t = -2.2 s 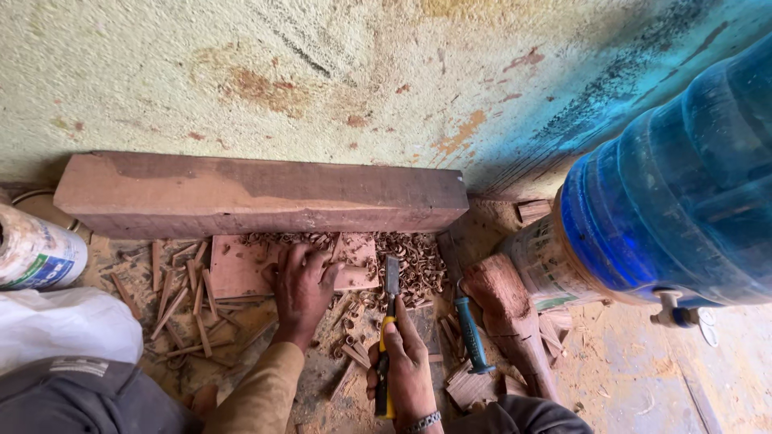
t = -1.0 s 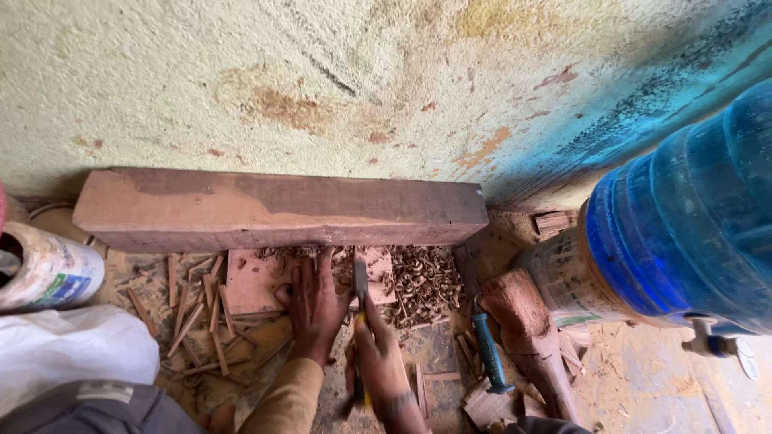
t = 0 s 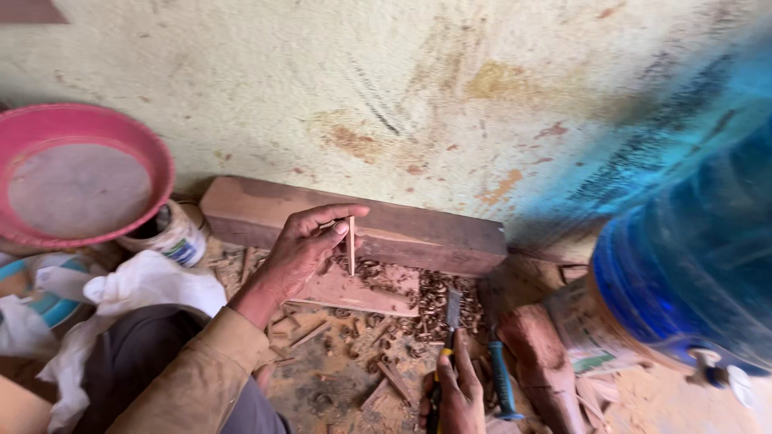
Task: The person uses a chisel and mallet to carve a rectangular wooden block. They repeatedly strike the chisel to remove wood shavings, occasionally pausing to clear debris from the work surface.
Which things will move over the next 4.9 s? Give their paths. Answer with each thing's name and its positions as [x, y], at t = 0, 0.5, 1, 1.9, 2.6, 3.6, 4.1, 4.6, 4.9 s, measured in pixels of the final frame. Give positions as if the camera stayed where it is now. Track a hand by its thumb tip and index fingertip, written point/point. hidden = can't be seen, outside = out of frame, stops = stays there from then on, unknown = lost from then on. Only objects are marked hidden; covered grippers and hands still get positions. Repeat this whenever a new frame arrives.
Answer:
chisel with yellow and black handle: [448, 350] [405, 344] [378, 351] [426, 350] [603, 386] [600, 397] [615, 410] [549, 379] [606, 401]
thin whittled wooden peg: [351, 245] [359, 259] [359, 251] [273, 271] hidden hidden hidden hidden hidden
left hand: [348, 230]/[360, 214] [361, 243]/[369, 227] [363, 239]/[369, 223] [289, 236]/[275, 216] [407, 371]/[426, 362] [501, 383]/[503, 352] [493, 378]/[499, 354] [474, 379]/[489, 363] [460, 385]/[458, 374]
right hand: [444, 355]/[456, 333] [398, 372]/[410, 331] [381, 390]/[384, 344] [419, 362]/[433, 327] [586, 384]/[609, 363] [585, 396]/[608, 376] [602, 406]/[623, 391] [538, 381]/[555, 356] [590, 398]/[597, 377]

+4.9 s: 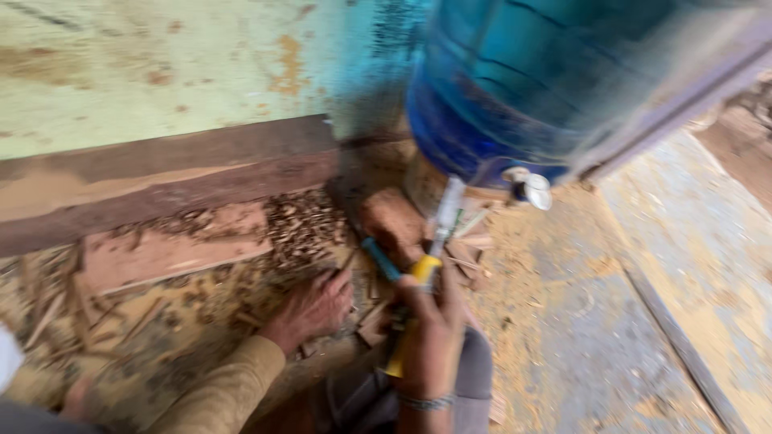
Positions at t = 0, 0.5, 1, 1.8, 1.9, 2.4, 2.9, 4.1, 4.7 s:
chisel with yellow and black handle: [425, 271] [437, 277] [439, 274] [434, 278] [432, 275] [438, 278] [431, 285] [303, 269] [313, 262]
short flat wooden stick: hidden hidden hidden hidden hidden hidden hidden [189, 224] [207, 282]
left hand: [342, 307]/[339, 297] [334, 282]/[328, 250] [377, 298]/[359, 260] [358, 295]/[353, 255] [351, 294]/[352, 263] [344, 250]/[344, 247] [345, 249]/[343, 249] [156, 240]/[164, 221] [174, 233]/[181, 232]
right hand: [403, 277]/[416, 249] [417, 282]/[437, 245] [424, 283]/[443, 245] [421, 283]/[436, 248] [421, 283]/[435, 248] [428, 282]/[441, 249] [421, 286]/[433, 252] [281, 313]/[333, 232] [290, 297]/[362, 232]

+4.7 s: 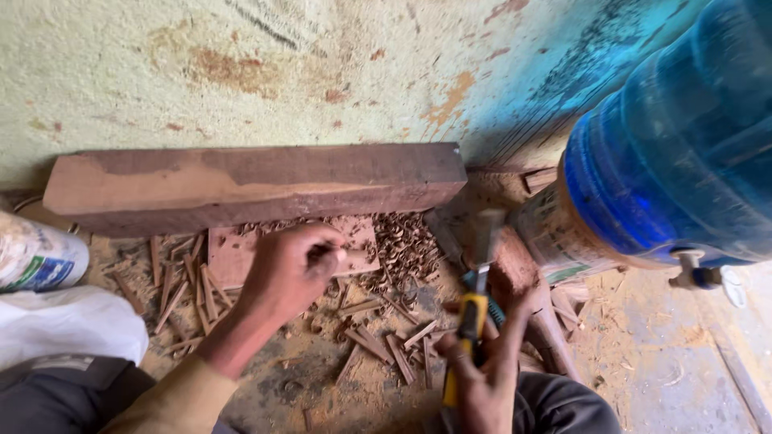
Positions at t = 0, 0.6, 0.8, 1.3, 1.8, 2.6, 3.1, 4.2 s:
chisel with yellow and black handle: [472, 309] [492, 316] [497, 319] [491, 317] [460, 367] [427, 300] [445, 234] [451, 242]
short flat wooden stick: [359, 307] [369, 309] [373, 289] [390, 258] [386, 254] [320, 269] [328, 257] [351, 273]
left hand: [333, 254]/[339, 253] [349, 307]/[354, 307] [364, 298]/[369, 286] [384, 266]/[390, 227] [384, 263]/[386, 221] [319, 258]/[326, 251] [323, 265]/[329, 256] [352, 276]/[357, 271]
right hand: [450, 341]/[523, 287] [481, 355]/[492, 289] [486, 355]/[495, 288] [485, 357]/[489, 290] [472, 360]/[446, 316] [407, 308]/[418, 295] [423, 234]/[431, 224] [427, 230]/[431, 241]

